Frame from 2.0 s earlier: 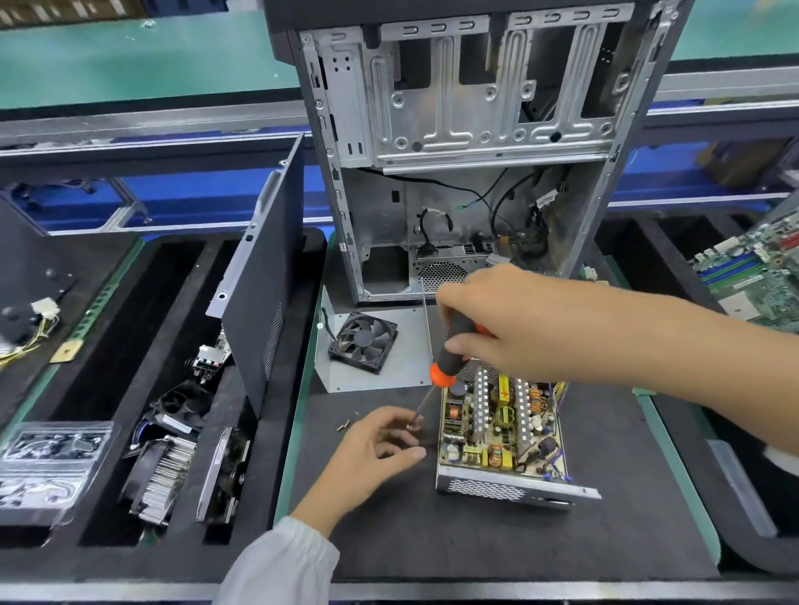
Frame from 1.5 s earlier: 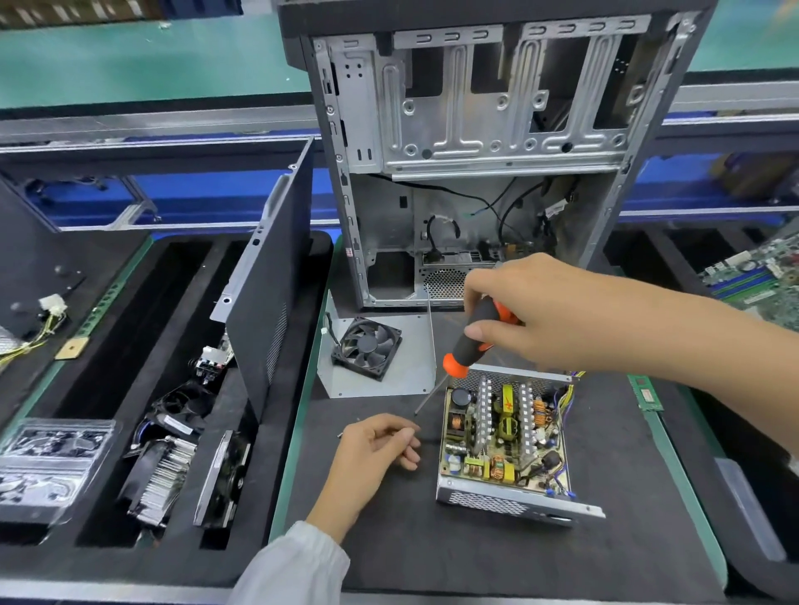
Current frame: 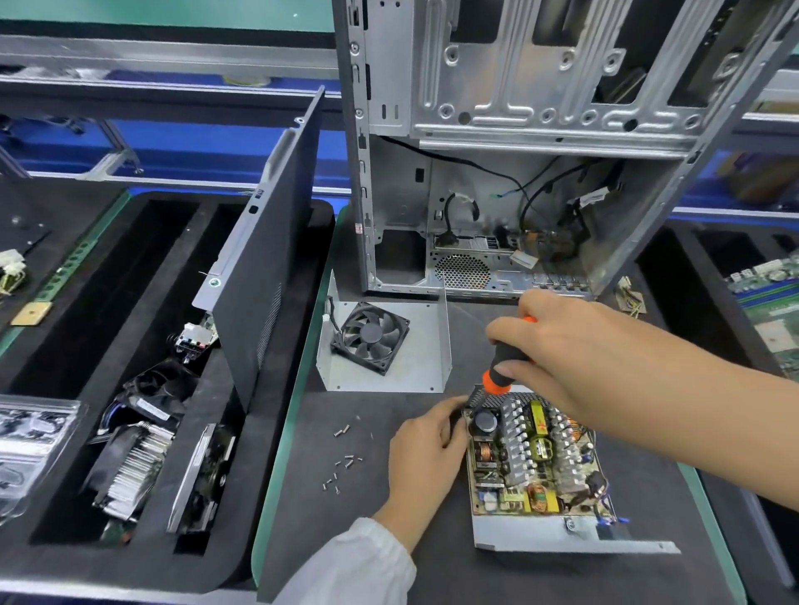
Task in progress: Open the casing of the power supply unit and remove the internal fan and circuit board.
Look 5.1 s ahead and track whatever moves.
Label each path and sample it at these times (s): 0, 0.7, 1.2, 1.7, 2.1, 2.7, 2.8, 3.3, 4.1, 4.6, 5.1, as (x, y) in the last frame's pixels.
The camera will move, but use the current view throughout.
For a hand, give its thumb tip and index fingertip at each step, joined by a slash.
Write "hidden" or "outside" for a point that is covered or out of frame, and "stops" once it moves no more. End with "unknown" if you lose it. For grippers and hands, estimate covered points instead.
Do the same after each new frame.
orange and black screwdriver: (502, 372) (499, 371) (495, 379) (494, 366) (501, 344) (505, 333) (505, 354) (504, 361) (497, 343) (499, 339) (503, 334)
left hand: (465, 414)/(473, 393) (470, 420)/(473, 393) (469, 420)/(472, 393) (465, 416)/(467, 389) (503, 368)/(519, 364) (529, 365)/(526, 361) (534, 372)/(542, 365) (533, 376)/(516, 380) (533, 377)/(512, 372) (534, 373)/(517, 370) (529, 374)/(513, 383)
right hand: (485, 363)/(486, 341) (484, 361)/(489, 344) (451, 347)/(525, 332) (509, 366)/(481, 346) (456, 373)/(490, 323) (469, 361)/(496, 310) (477, 317)/(500, 307) (489, 322)/(500, 316) (485, 343)/(486, 305) (485, 339)/(494, 310) (478, 352)/(509, 306)

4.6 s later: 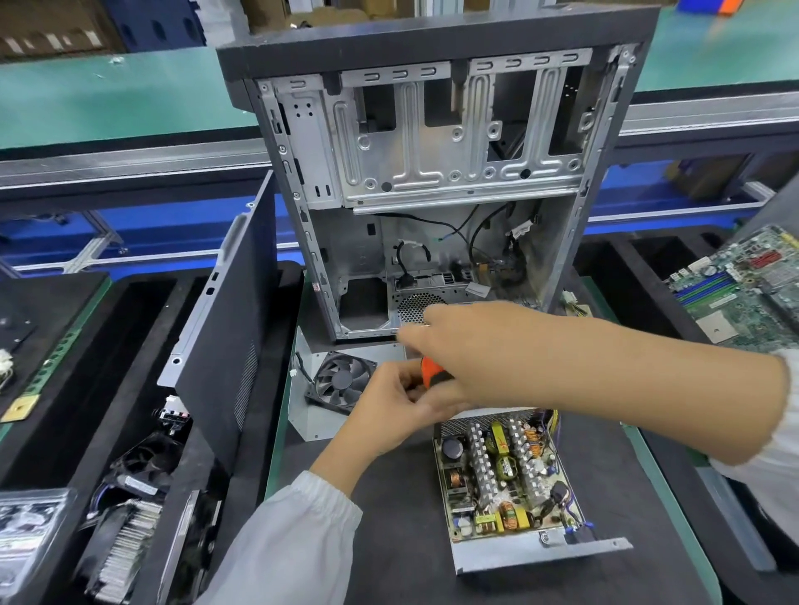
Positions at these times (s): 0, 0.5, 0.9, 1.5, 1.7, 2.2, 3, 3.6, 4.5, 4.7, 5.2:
orange and black screwdriver: (434, 373) (439, 368) (440, 380) (437, 398) (439, 385) (434, 375) (453, 375) (486, 384) (455, 384) (440, 397) (439, 401)
left hand: (470, 398)/(456, 397) (470, 400)/(453, 410) (467, 404)/(453, 395) (466, 406)/(456, 409) (461, 407)/(450, 394) (466, 411)/(431, 418) (431, 449)/(435, 445) (425, 455)/(431, 453) (416, 449)/(417, 438) (428, 443)/(426, 430) (436, 446)/(434, 429)
right hand: (422, 375)/(424, 349) (416, 387)/(438, 343) (427, 403)/(423, 363) (414, 379)/(429, 354) (421, 420)/(417, 368) (402, 393)/(437, 360) (452, 372)/(432, 355) (479, 381)/(464, 362) (452, 385)/(438, 370) (437, 402)/(432, 382) (436, 402)/(431, 383)

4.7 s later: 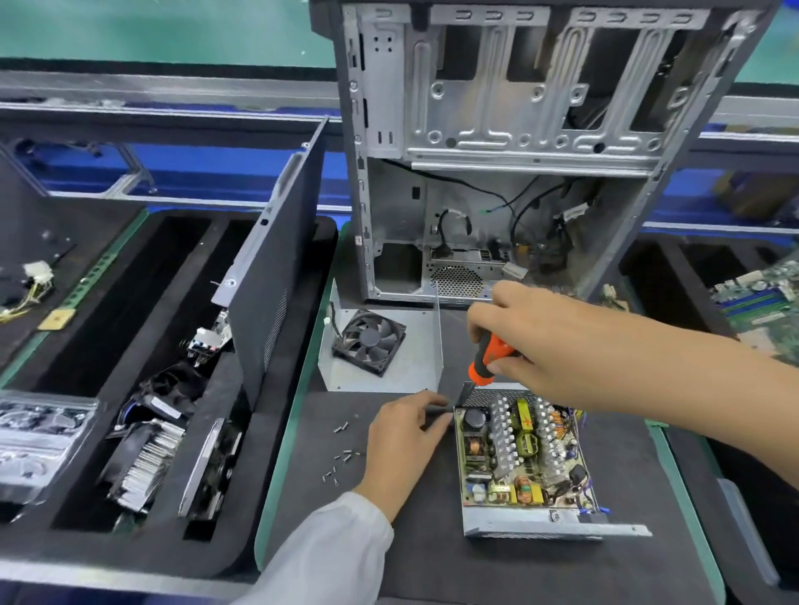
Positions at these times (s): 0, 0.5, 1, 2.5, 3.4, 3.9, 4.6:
orange and black screwdriver: (486, 359) (482, 363) (482, 362) (470, 362) (475, 372) (479, 364) (483, 363)
left hand: (452, 409)/(451, 396) (459, 413)/(458, 397) (460, 412)/(456, 397) (428, 375)/(442, 375) (500, 386)/(491, 377) (494, 388)/(509, 374) (412, 376)/(426, 396)
right hand: (482, 364)/(479, 343) (479, 365)/(476, 345) (482, 363)/(476, 343) (430, 332)/(481, 312) (469, 361)/(470, 347) (458, 397)/(473, 343) (510, 348)/(479, 348)

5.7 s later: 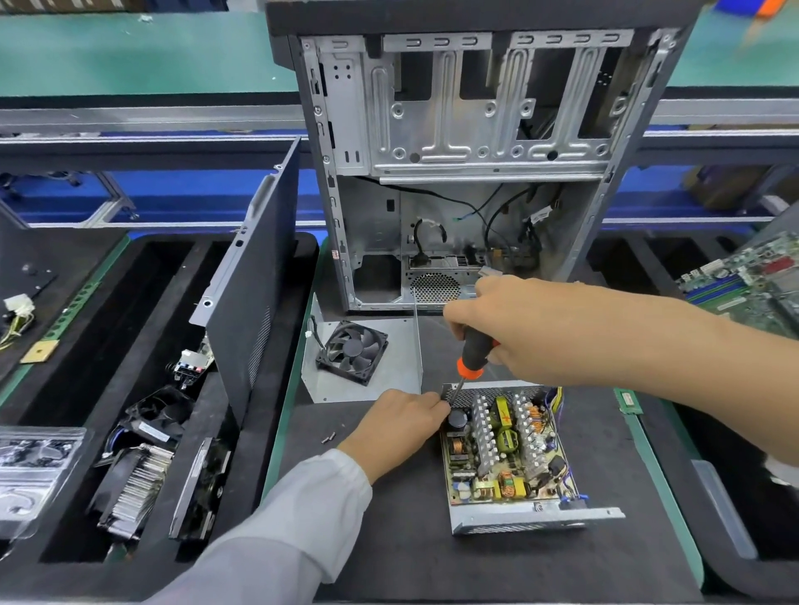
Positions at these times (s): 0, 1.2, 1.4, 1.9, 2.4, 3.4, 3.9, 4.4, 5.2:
orange and black screwdriver: (473, 354) (424, 398) (426, 409) (495, 392) (696, 374) (680, 378) (692, 386) (685, 393) (677, 430)
open power supply unit with circuit board and wires: (507, 453) (507, 453) (507, 453) (507, 453) (513, 463) (507, 478) (503, 482) (494, 483) (489, 482)
left hand: (399, 445)/(415, 437) (321, 432)/(340, 431) (311, 418)/(345, 420) (355, 405)/(379, 406) (559, 362)/(538, 372) (601, 407)/(577, 395) (624, 418)/(603, 420) (587, 428)/(582, 422) (538, 430)/(530, 420)
right hand: (483, 344)/(466, 336) (421, 401)/(416, 384) (423, 414)/(421, 393) (481, 390)/(498, 385) (700, 335)/(709, 359) (665, 351)/(687, 367) (681, 357)/(706, 381) (680, 363)/(706, 391) (678, 398)/(694, 420)

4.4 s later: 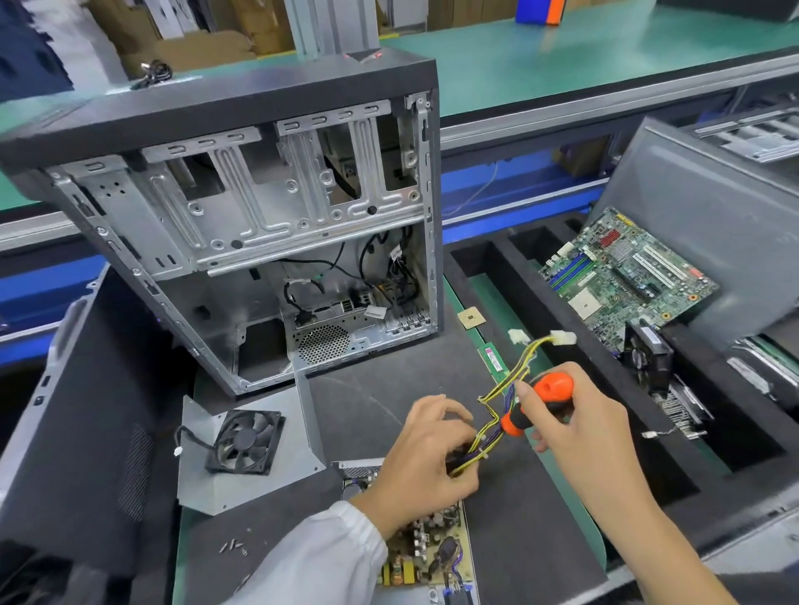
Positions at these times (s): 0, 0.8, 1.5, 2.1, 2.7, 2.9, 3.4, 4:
orange and black screwdriver: (524, 412) (518, 457) (511, 454) (526, 452) (537, 463) (543, 473) (535, 492) (522, 495)
open power supply unit with circuit board and wires: (412, 534) (403, 545) (414, 541) (412, 538) (416, 508) (416, 513) (416, 510) (406, 513)
left hand: (470, 457)/(465, 453) (429, 474)/(418, 468) (413, 461)/(403, 471) (402, 451)/(387, 476) (385, 424)/(384, 444) (398, 426)/(377, 452) (460, 518)/(450, 523) (440, 544)/(473, 514)
right hand: (515, 384)/(540, 405) (512, 426)/(529, 441) (495, 437)/(519, 444) (510, 429)/(537, 442) (522, 438)/(551, 450) (531, 452)/(554, 459) (515, 469)/(543, 475) (507, 474)/(532, 477)

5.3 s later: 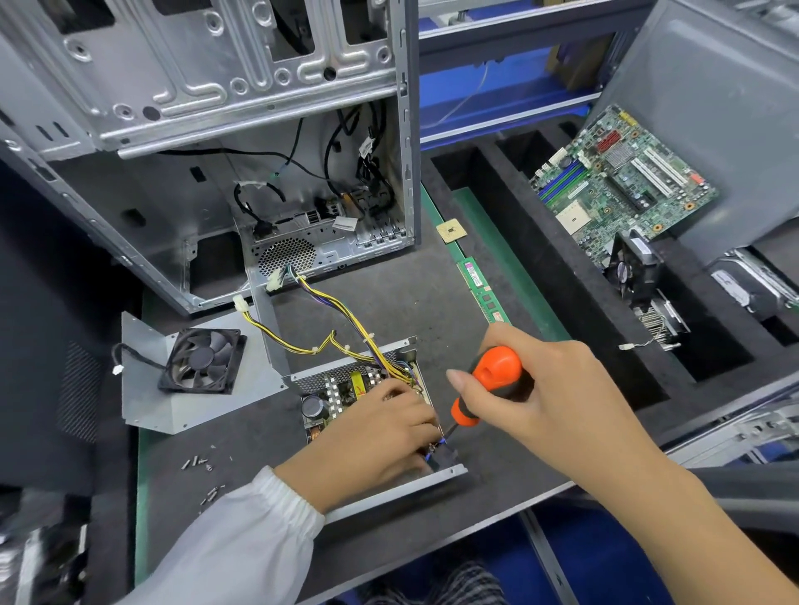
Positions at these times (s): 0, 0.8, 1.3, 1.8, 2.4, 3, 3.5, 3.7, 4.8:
orange and black screwdriver: (477, 397) (488, 397) (481, 407) (471, 395) (445, 389) (440, 384) (451, 397) (445, 400) (467, 405)
open power supply unit with circuit board and wires: (372, 427) (372, 426) (369, 426) (368, 430) (362, 431) (361, 431) (360, 438) (362, 441) (371, 449)
left hand: (436, 463)/(433, 446) (433, 445)/(435, 432) (425, 444)/(428, 409) (390, 435)/(432, 420) (446, 417)/(460, 391) (452, 416)/(468, 401) (459, 437)/(474, 419) (463, 433)/(479, 423) (494, 423)/(508, 414)
right hand: (450, 380)/(500, 378) (472, 379)/(516, 383) (459, 418)/(493, 395) (444, 402)/(484, 383) (437, 401)/(430, 378) (385, 390)/(442, 352) (409, 437)/(424, 386) (430, 397)/(449, 365) (479, 389)/(457, 359)

